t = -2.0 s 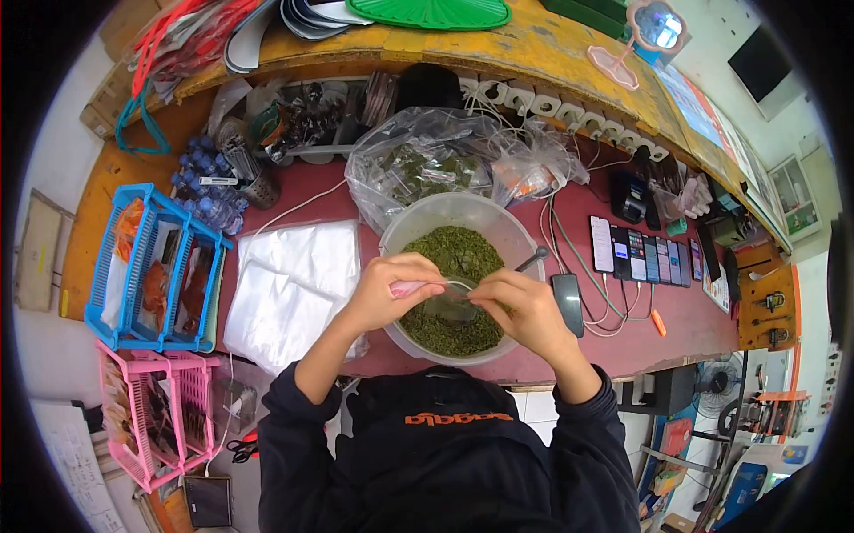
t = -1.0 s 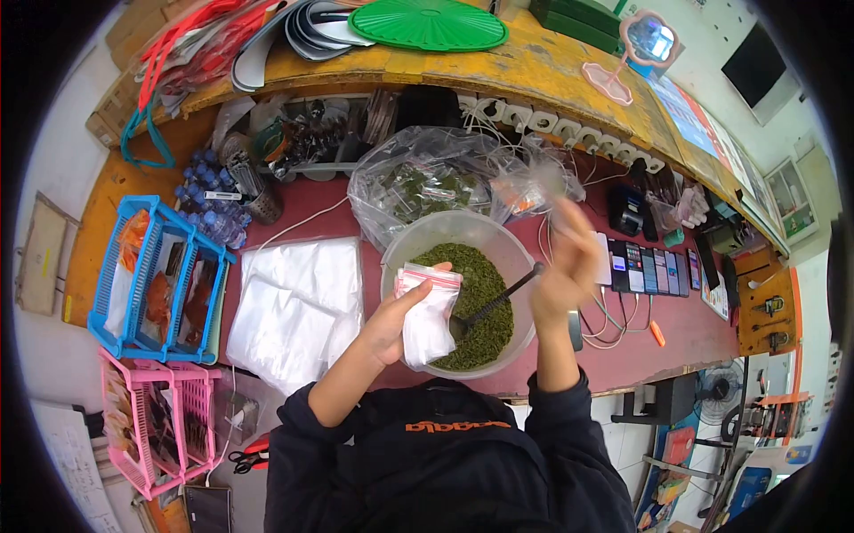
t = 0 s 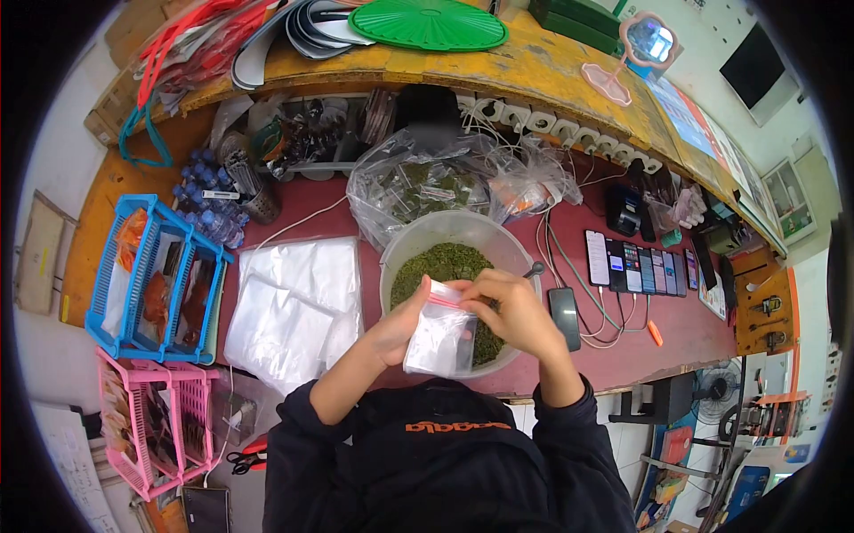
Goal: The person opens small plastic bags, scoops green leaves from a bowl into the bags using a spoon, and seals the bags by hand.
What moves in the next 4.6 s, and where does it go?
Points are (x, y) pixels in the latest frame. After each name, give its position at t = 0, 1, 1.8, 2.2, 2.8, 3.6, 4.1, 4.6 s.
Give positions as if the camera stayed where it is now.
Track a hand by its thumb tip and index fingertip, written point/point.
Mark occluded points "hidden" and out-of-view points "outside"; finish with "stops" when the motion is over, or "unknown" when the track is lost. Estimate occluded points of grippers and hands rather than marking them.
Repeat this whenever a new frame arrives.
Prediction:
black long-handled spoon: (531, 272) (531, 272) (531, 272) (470, 310) (504, 310) (496, 285) stops
bundle of small zip bags: (432, 328) (438, 336) (430, 315) (384, 299) (392, 297) (440, 312) (405, 297) (423, 325)
small clear zip bag: (451, 333) (455, 322) (458, 300) (418, 286) (424, 284) (452, 286) (449, 319) (465, 328)
left hand: (427, 273)/(470, 284) (457, 334)/(454, 328) (454, 313)/(451, 279) (420, 309)/(413, 261) (428, 308)/(419, 262) (466, 314)/(442, 256) (442, 300)/(446, 292) (451, 312)/(452, 311)
right hand: (465, 310)/(466, 303) (463, 329)/(473, 344) (485, 304)/(481, 286) (474, 315)/(469, 312) (508, 315)/(509, 308) (467, 308)/(468, 297) (482, 310)/(483, 302) (465, 322)/(470, 320)

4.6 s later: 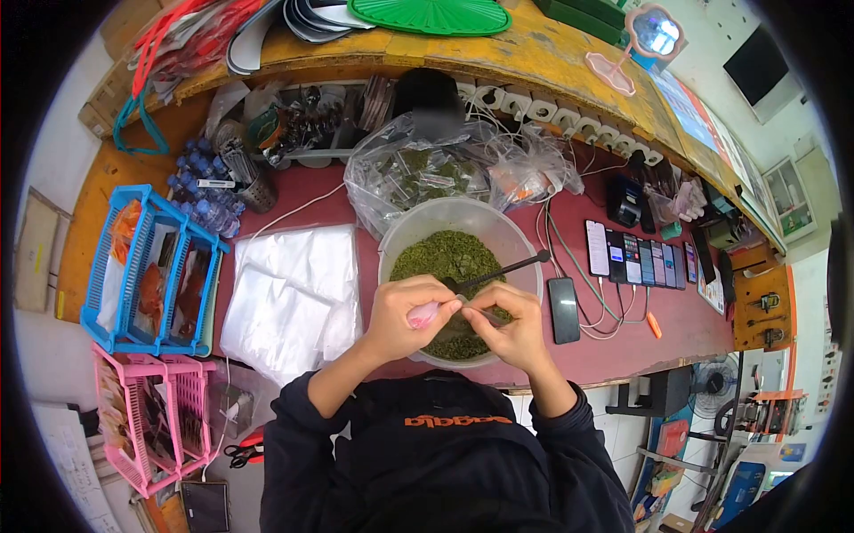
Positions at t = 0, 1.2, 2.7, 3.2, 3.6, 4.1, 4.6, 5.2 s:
black long-handled spoon: (494, 274) hidden (469, 289) (491, 309) (507, 274) (495, 255) stops
bundle of small zip bags: (423, 314) (395, 294) (383, 286) (384, 283) (420, 292) (440, 304) (405, 288) (403, 289)
small clear zip bag: hidden (466, 271) (416, 270) (413, 266) (439, 279) (453, 278) (453, 306) (469, 305)
left hand: (453, 301)/(453, 299) (417, 266)/(429, 269) (420, 291)/(409, 252) (420, 291)/(408, 244) (447, 302)/(433, 262) (462, 301)/(440, 252) (441, 285)/(439, 284) (437, 291)/(439, 286)
right hand: (466, 311)/(472, 309) (499, 265)/(501, 258) (475, 301)/(466, 297) (493, 315)/(493, 308) (519, 289)/(523, 280) (467, 303)/(469, 291) (482, 301)/(483, 297) (505, 300)/(508, 305)

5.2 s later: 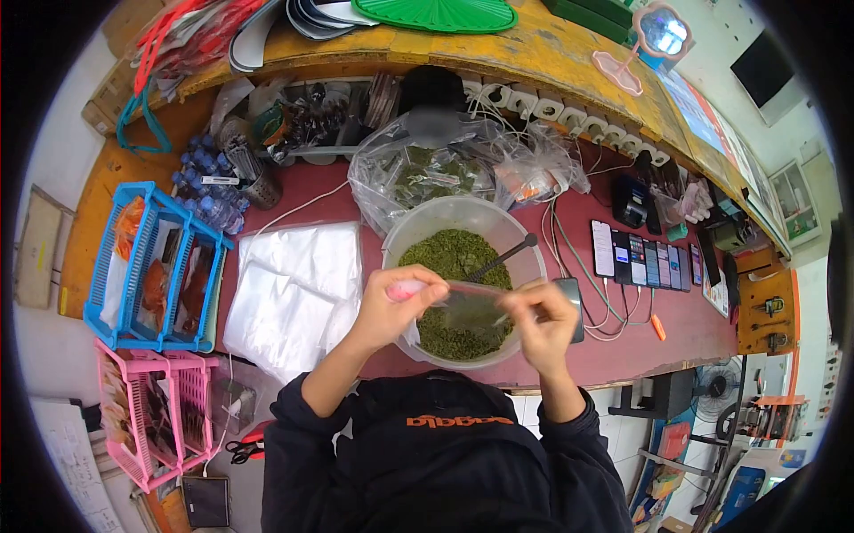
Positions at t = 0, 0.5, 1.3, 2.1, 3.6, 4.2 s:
black long-handled spoon: (496, 261) (496, 261) (496, 261) (496, 261) (489, 278) hidden
bundle of small zip bags: (406, 289) (414, 306) (428, 316) (446, 323) (428, 289) (409, 295)
left hand: (440, 291)/(442, 286) (429, 267)/(448, 266) (458, 312)/(452, 312) (461, 331)/(462, 289) (463, 301)/(444, 256) (437, 299)/(433, 257)
right hand: (508, 302)/(511, 307) (449, 289)/(448, 272) (462, 319)/(471, 323) (473, 318)/(469, 294) (519, 295)/(512, 283) (480, 302)/(477, 295)

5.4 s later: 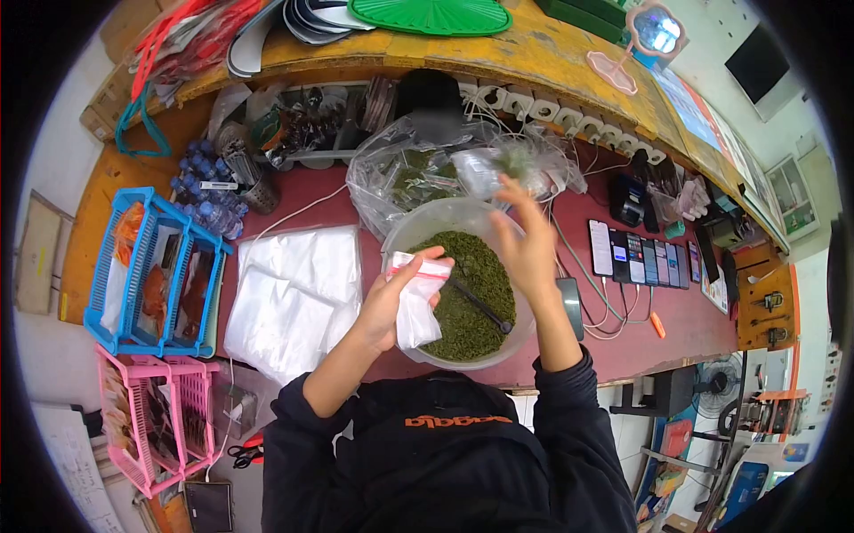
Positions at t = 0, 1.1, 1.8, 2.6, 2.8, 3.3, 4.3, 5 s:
black long-handled spoon: (475, 301) (475, 301) (475, 301) (464, 321) (491, 304) (463, 322) (553, 313) (553, 313)
bundle of small zip bags: (416, 297) (433, 323) (428, 308) (377, 293) (380, 287) (377, 287) (440, 305) (432, 306)
small clear zip bag: hidden (452, 289) (449, 286) (411, 273) (410, 269) (408, 271) (454, 282) (476, 308)
left hand: (417, 257)/(440, 250) (456, 314)/(447, 309) (454, 304)/(454, 267) (419, 298)/(407, 249) (421, 294)/(406, 248) (417, 293)/(402, 254) (463, 297)/(444, 257) (465, 302)/(462, 297)
right hand: (494, 215)/(502, 200) (485, 292)/(492, 298) (471, 288)/(477, 272) (474, 323)/(471, 317) (501, 312)/(496, 301) (471, 327)/(467, 319) (476, 299)/(479, 285) (473, 306)/(478, 302)

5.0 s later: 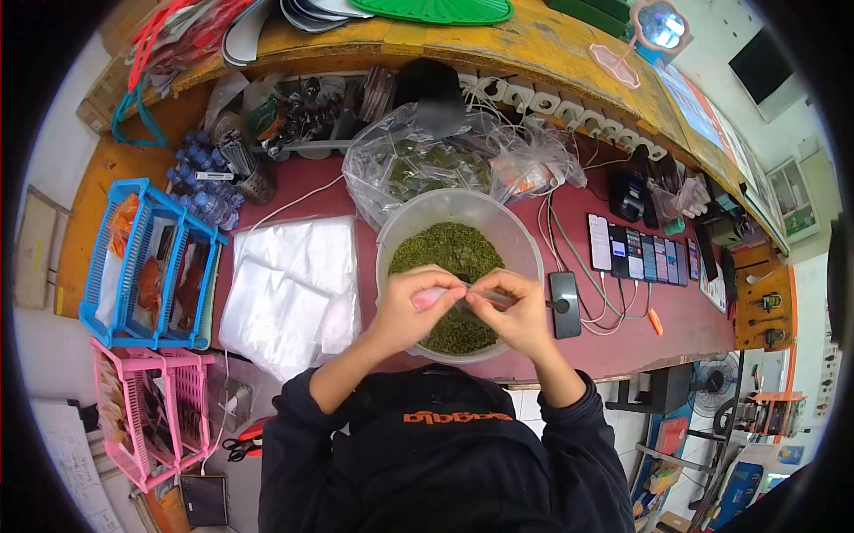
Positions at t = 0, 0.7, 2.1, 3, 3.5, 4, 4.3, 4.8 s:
black long-handled spoon: (548, 305) (548, 305) (548, 305) (474, 294) (499, 302) (470, 311) (471, 296) (483, 292)
bundle of small zip bags: (427, 298) (411, 290) (420, 300) (385, 286) (382, 280) (375, 279) (381, 278) (374, 278)
small clear zip bag: (472, 301) (507, 167) hidden hidden hidden hidden hidden hidden
small clear zip bag: hidden hidden (455, 292) (420, 270) (417, 262) (409, 260) (414, 260) (407, 259)
left hand: (461, 295)/(459, 289) (418, 253)/(435, 245) (445, 298)/(436, 289) (419, 288)/(414, 244) (420, 286)/(411, 241) (412, 285)/(402, 239) stops
right hand: (469, 298)/(474, 294) (485, 216)/(492, 202) (481, 296)/(489, 300) (486, 305)/(486, 306) (497, 310)/(497, 304) (476, 316)/(475, 309) (469, 302)/(474, 295) (485, 294)/(487, 289)

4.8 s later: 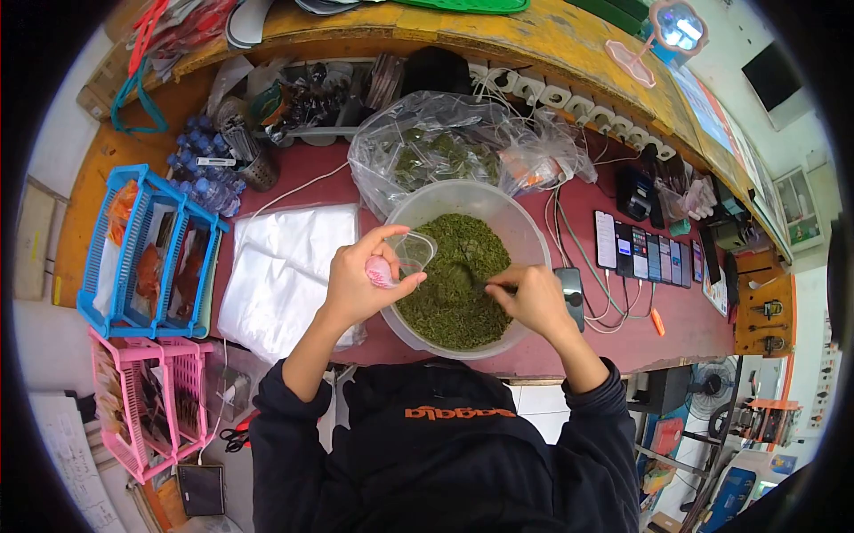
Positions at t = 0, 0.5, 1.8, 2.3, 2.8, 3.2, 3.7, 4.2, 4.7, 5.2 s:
black long-handled spoon: (491, 288) (528, 268) (505, 262) (505, 248) (505, 235) stops
bundle of small zip bags: (379, 270) (418, 276) (424, 271) (442, 287) (405, 276) (413, 291) (423, 285) (429, 298) (430, 294) (422, 291)
small clear zip bag: (414, 252) (442, 264) (451, 261) (459, 264) (460, 284) (466, 300) (496, 160) hidden hidden hidden
small clear zip bag: hidden hidden hidden hidden hidden hidden hidden hidden (449, 289) (480, 254)
left hand: (415, 278)/(408, 230) (444, 285)/(435, 244) (456, 280)/(446, 239) (463, 285)/(447, 240) (442, 271)/(444, 266) (451, 282)/(452, 279) (430, 245)/(452, 241) (454, 263)/(465, 258) (452, 262)/(467, 252) (459, 293)/(450, 291)
right hand: (492, 289)/(494, 284) (527, 274)/(526, 262) (519, 274)/(518, 259) (474, 276)/(477, 268) (484, 288)/(485, 284) (480, 295)/(484, 295) (486, 225)/(499, 208) (461, 279)/(471, 273) (464, 271)/(466, 268) (472, 292)/(486, 298)

